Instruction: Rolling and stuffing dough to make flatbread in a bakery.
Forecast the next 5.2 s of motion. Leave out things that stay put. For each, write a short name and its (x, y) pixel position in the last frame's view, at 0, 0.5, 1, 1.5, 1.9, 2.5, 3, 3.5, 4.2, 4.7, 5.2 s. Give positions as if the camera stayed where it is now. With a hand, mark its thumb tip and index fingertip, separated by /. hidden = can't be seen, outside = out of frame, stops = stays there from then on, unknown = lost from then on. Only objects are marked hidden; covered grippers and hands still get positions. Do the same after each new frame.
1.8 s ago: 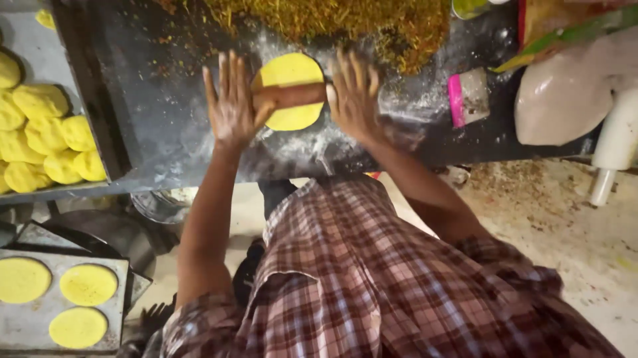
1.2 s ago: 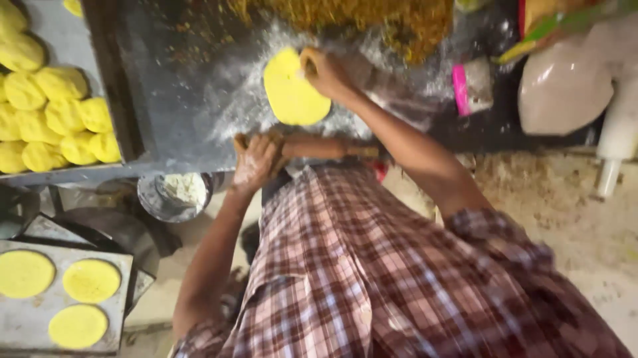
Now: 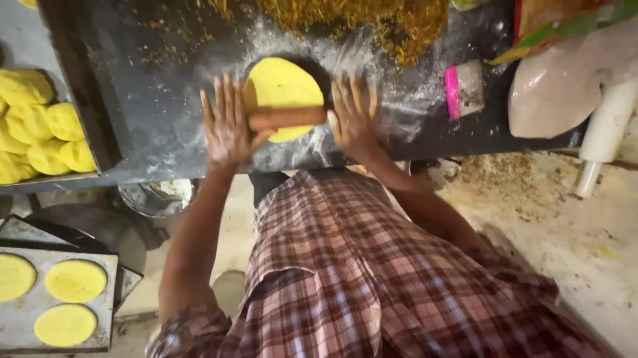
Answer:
yellow dough disc: (284, 98) (275, 96) (270, 95) (272, 94) (272, 102) (271, 87) (274, 89) (287, 86) stops
wooden rolling pin: (286, 118) (296, 152) (291, 144) (274, 60) (280, 133) (282, 128) (297, 146) (287, 57) (289, 90) (289, 101) (164, 54)
left hand: (277, 131)/(234, 83) (266, 168)/(254, 145) (263, 164)/(244, 139) (229, 41)/(204, 16) (261, 147)/(229, 115) (260, 147)/(244, 123) (265, 160)/(252, 135) (252, 41)/(223, 17) (260, 100)/(236, 86) (277, 123)/(247, 90) (169, 97)/(140, 94)
right hand: (330, 112)/(335, 82) (287, 70)/(291, 60) (308, 92)/(312, 75) (315, 42)/(321, 12) (319, 134)/(321, 108) (282, 60)/(284, 41) (304, 78)/(311, 60) (327, 27)/(336, 13) (321, 65)/(325, 50) (324, 110)/(333, 74) (311, 61)/(317, 51)

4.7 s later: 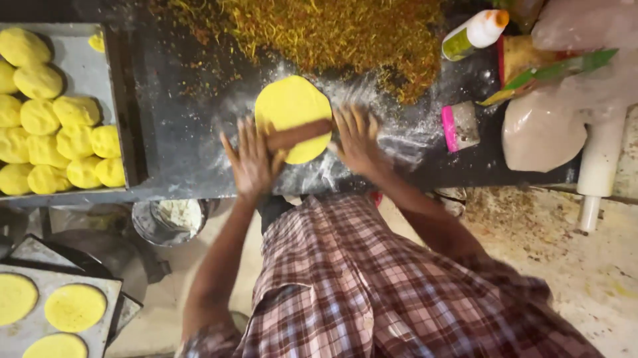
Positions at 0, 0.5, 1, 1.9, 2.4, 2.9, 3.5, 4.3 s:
yellow dough disc: (293, 118) (296, 120) (297, 141) (311, 63) (315, 68) (340, 56) (336, 102) (330, 115)
wooden rolling pin: (297, 134) (186, 93) (188, 75) stops
left hand: (286, 154)/(259, 124) (189, 130)/(164, 127) (269, 131)/(256, 87) (294, 69)/(275, 70) (301, 67)/(283, 68) (332, 60)/(325, 49) (323, 125)/(340, 117) (315, 103)/(312, 88)
right hand: (329, 142)/(338, 111) (318, 99)/(323, 90) (296, 131)/(291, 119) unknown

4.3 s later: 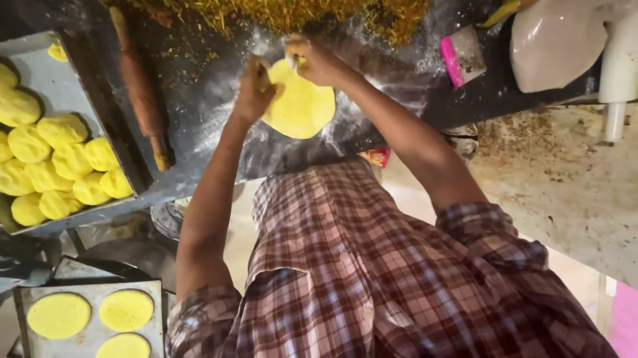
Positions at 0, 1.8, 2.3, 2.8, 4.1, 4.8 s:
yellow dough disc: (298, 99) (317, 66) (318, 65) (313, 66) (296, 95) (289, 92)
handful of shredded vegetable filling: hidden hidden hidden outside (307, 90) (295, 90)
left hand: (278, 89)/(270, 74) (286, 67)/(273, 46) (288, 62)/(277, 42) (272, 78)/(258, 64) (285, 78)/(289, 63) (282, 79)/(289, 67)

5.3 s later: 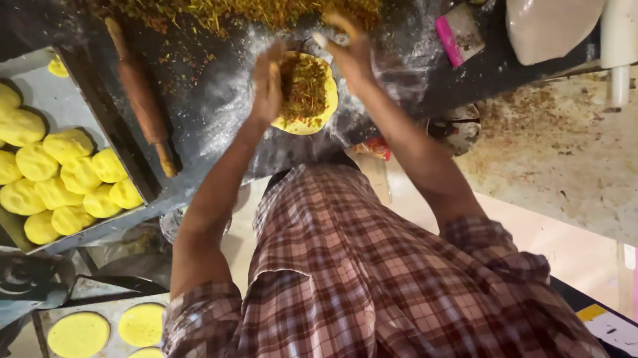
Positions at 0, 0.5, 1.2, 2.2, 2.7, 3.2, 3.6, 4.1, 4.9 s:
yellow dough disc: (302, 93) (286, 108) (272, 110) (271, 102) (269, 96) (269, 93) (271, 90) (270, 96) (277, 116)
handful of shredded vegetable filling: (303, 89) (287, 104) (272, 106) (270, 98) (271, 87) (266, 75) (267, 71) (268, 94) (268, 132)
right hand: (320, 34)/(328, 22) (272, 14)/(276, 15) (303, 108)/(307, 101) (274, 97)/(274, 90) (278, 107)/(268, 71) (268, 87)/(260, 65) (264, 51)/(248, 48) (278, 77)/(262, 79) (298, 99)/(276, 94)

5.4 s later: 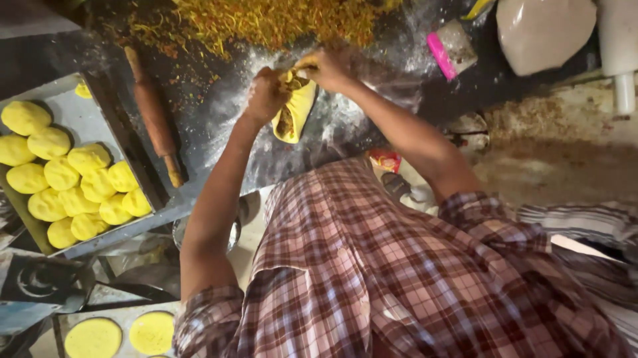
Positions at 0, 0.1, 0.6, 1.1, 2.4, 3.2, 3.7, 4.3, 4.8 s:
yellow dough disc: (294, 105) (293, 106) (291, 108) (296, 106) (278, 88) (292, 100) (290, 100) stops
handful of shredded vegetable filling: (285, 119) (284, 121) (284, 118) (294, 111) (280, 69) (284, 114) stops
left hand: (285, 94)/(285, 76) (285, 94)/(285, 75) (285, 94)/(289, 75) (300, 80)/(297, 58) (278, 84)/(275, 69) (287, 86)/(287, 70) (287, 87)/(287, 75) (285, 86)/(281, 83) (282, 85)/(283, 78)
right hand: (301, 77)/(296, 70) (298, 76)/(294, 68) (310, 83)/(290, 80) (250, 69)/(245, 55) (88, 138)/(111, 153) (313, 73)/(304, 58) (298, 85)/(292, 62) (296, 90)/(287, 79) (292, 81)/(285, 75)

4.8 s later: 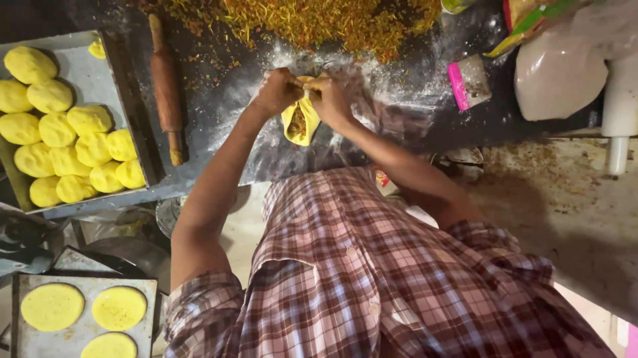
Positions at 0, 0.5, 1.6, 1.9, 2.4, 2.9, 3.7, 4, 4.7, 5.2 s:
handful of shredded vegetable filling: (297, 121) (301, 125) (304, 97) (306, 105) (306, 107) (314, 105) hidden hidden hidden hidden
left hand: (300, 92)/(302, 86) (298, 93)/(301, 56) (288, 119)/(281, 94) (292, 121)/(285, 95) (294, 118)/(292, 95) (298, 118)/(296, 97) (302, 114)/(298, 89) stops
right hand: (311, 91)/(305, 84) (309, 95)/(307, 88) (303, 118)/(296, 102) (309, 95)/(298, 84) (315, 99)/(307, 83) unknown

